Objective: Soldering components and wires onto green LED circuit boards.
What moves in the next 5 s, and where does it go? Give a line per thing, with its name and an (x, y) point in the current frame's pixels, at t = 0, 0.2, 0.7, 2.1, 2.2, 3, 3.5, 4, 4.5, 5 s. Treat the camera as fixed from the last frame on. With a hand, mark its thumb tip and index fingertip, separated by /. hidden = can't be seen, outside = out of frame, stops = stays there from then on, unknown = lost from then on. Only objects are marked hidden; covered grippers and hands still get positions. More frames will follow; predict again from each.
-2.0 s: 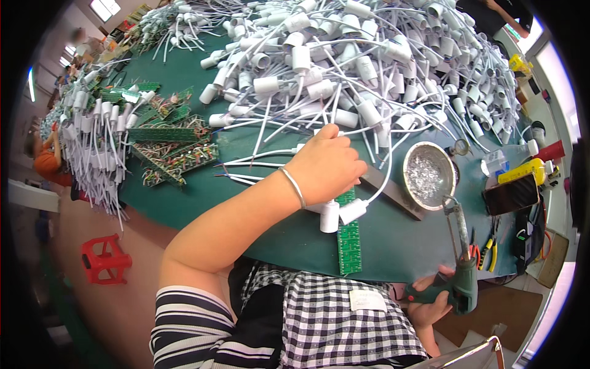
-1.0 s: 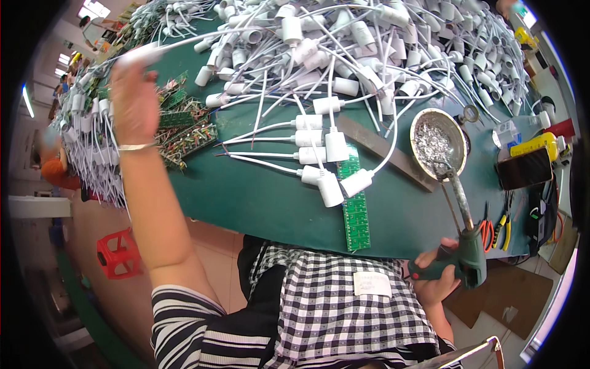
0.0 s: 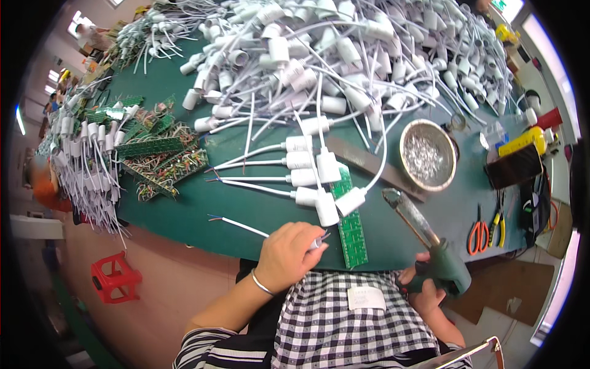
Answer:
green soldering gun: (442, 256) (440, 260) (425, 280) (399, 283) (407, 285) (413, 281) (403, 283) (402, 284) (427, 273) (434, 271)
white lamp socket with cable: (306, 244) (306, 244) (312, 234) (312, 235) (311, 235) (313, 234) (315, 232) (315, 231) (317, 237) (321, 230)
white lamp socket with cable: (278, 51) (278, 51) (278, 51) (278, 51) (278, 51) (278, 51) (278, 51) (278, 51) (278, 51) (267, 44)
left hand: (320, 246)/(320, 233) (322, 244)/(320, 238) (325, 242)/(329, 237) (322, 240)/(331, 236) (322, 240)/(331, 236) (323, 243)/(327, 241) (324, 243)/(330, 240) (323, 242)/(330, 238) (327, 247)/(333, 241) (254, 58)/(282, 43)
right hand: (427, 281)/(419, 252) (425, 286)/(417, 254) (408, 296)/(404, 281) (390, 302)/(399, 277) (394, 298)/(396, 283) (401, 293)/(401, 282) (394, 297)/(395, 284) (390, 300)/(395, 282) (411, 287)/(405, 272) (418, 290)/(411, 265)

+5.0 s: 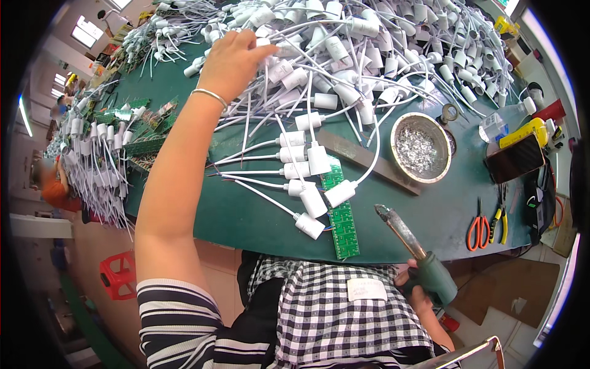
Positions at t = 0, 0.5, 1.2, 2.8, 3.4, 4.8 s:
green soldering gun: (431, 268) (431, 271) (418, 278) (407, 282) stops
white lamp socket with cable: (263, 47) (238, 48) (297, 248) (311, 243) stops
left hand: (252, 60)/(277, 46) (254, 55)/(240, 31) (314, 247)/(314, 242) (319, 245)/(328, 243) stops
right hand: (413, 288)/(407, 263) (414, 291)/(406, 263) (401, 291)/(398, 283) (393, 295)/(392, 290) stops

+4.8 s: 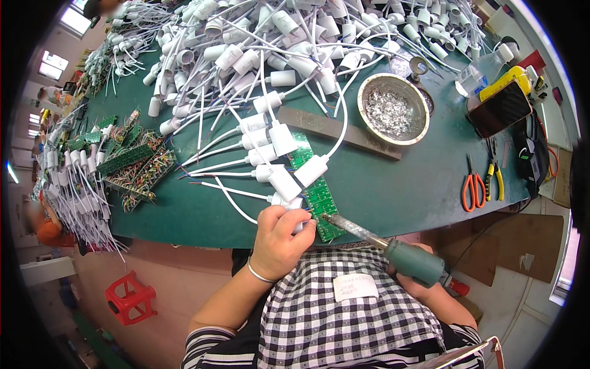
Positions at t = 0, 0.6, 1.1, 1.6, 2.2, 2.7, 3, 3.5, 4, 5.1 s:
green soldering gun: (401, 255) (395, 253) (454, 228) (432, 244) (400, 263) (413, 264) (415, 258) (418, 251) (420, 243) (436, 240)
white lamp socket with cable: (295, 227) (296, 226) (296, 226) (297, 226) (298, 227) (297, 226) (298, 224) (294, 225) (294, 225) (303, 209)
white lamp socket with cable: (245, 62) (245, 62) (245, 62) (245, 62) (245, 62) (245, 62) (245, 62) (245, 62) (86, 116) (286, 251)
left hand: (306, 231)/(311, 227) (305, 229)/(311, 226) (306, 229)/(312, 226) (306, 230)/(313, 225) (306, 233)/(313, 227) (305, 231)/(313, 226) (309, 233)/(314, 227) (229, 79)/(203, 62) (73, 116)/(66, 128) (289, 245)/(292, 236)
right hand: (392, 269)/(390, 265) (389, 267)/(390, 265) (436, 249)/(432, 225) (413, 262)/(410, 242) (395, 277)/(390, 254) (401, 276)/(402, 251) (396, 277)/(397, 249) (403, 264)/(398, 256) (404, 257)/(397, 246) (418, 264)/(411, 233)

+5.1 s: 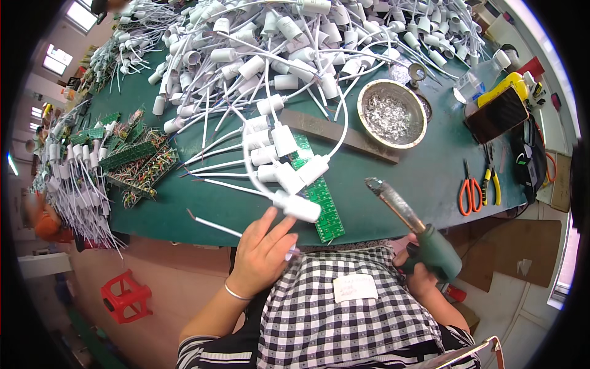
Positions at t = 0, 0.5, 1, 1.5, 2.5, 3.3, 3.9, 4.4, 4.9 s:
green soldering gun: (433, 243) (427, 265) (409, 269) (402, 270) (396, 269) (438, 254) (451, 250) (411, 257) (391, 259)
white lamp socket with cable: (302, 209) (327, 205) (327, 205) (327, 205) (327, 205) (327, 205) (301, 202) (297, 217) (296, 219)
white lamp socket with cable: (284, 251) (289, 245) (300, 247) (301, 247) (301, 247) (300, 249) hidden hidden (301, 245)
left hand: (288, 245)/(291, 237) (304, 240)/(306, 231) (309, 240)/(309, 241) (310, 241)/(310, 242) (310, 240)/(308, 241) (309, 239)/(306, 240) (317, 214)/(319, 174) (294, 225)/(311, 223) (299, 230)/(307, 228)
right hand: (415, 266)/(408, 237) (412, 279)/(407, 263) (396, 285)/(394, 272) (393, 284)/(391, 268) (393, 281)/(389, 265) (421, 274)/(409, 247) (438, 273)/(427, 241) (396, 277)/(392, 261) (383, 277)/(378, 266)

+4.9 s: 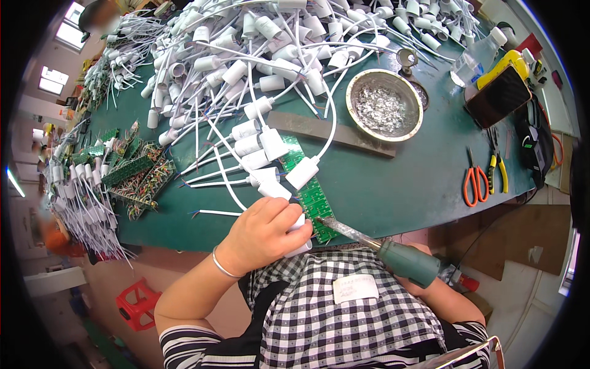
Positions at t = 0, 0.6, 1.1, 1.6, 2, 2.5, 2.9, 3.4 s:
green soldering gun: (395, 256) (391, 257) (422, 244) (454, 216) (448, 195) (448, 195) (450, 183) (463, 180)
long green circuit board with sockets: (309, 189) (309, 189) (309, 189) (309, 189) (302, 193) (232, 257) (28, 214) (45, 170)
white lamp socket with cable: (299, 248) (299, 248) (299, 248) (299, 248) (284, 248) hidden hidden hidden
left hand: (296, 232)/(303, 230) (293, 231)/(302, 229) (294, 230)/(303, 228) (291, 219)/(304, 202) (276, 217)/(282, 213) (201, 270)/(187, 248) unknown
right hand: (388, 274)/(382, 263) (384, 279)/(383, 258) (408, 260)/(399, 244) (441, 238)/(431, 211) (435, 223)/(417, 197) (440, 221)/(418, 196) (442, 208)/(433, 183) (453, 198)/(447, 178)

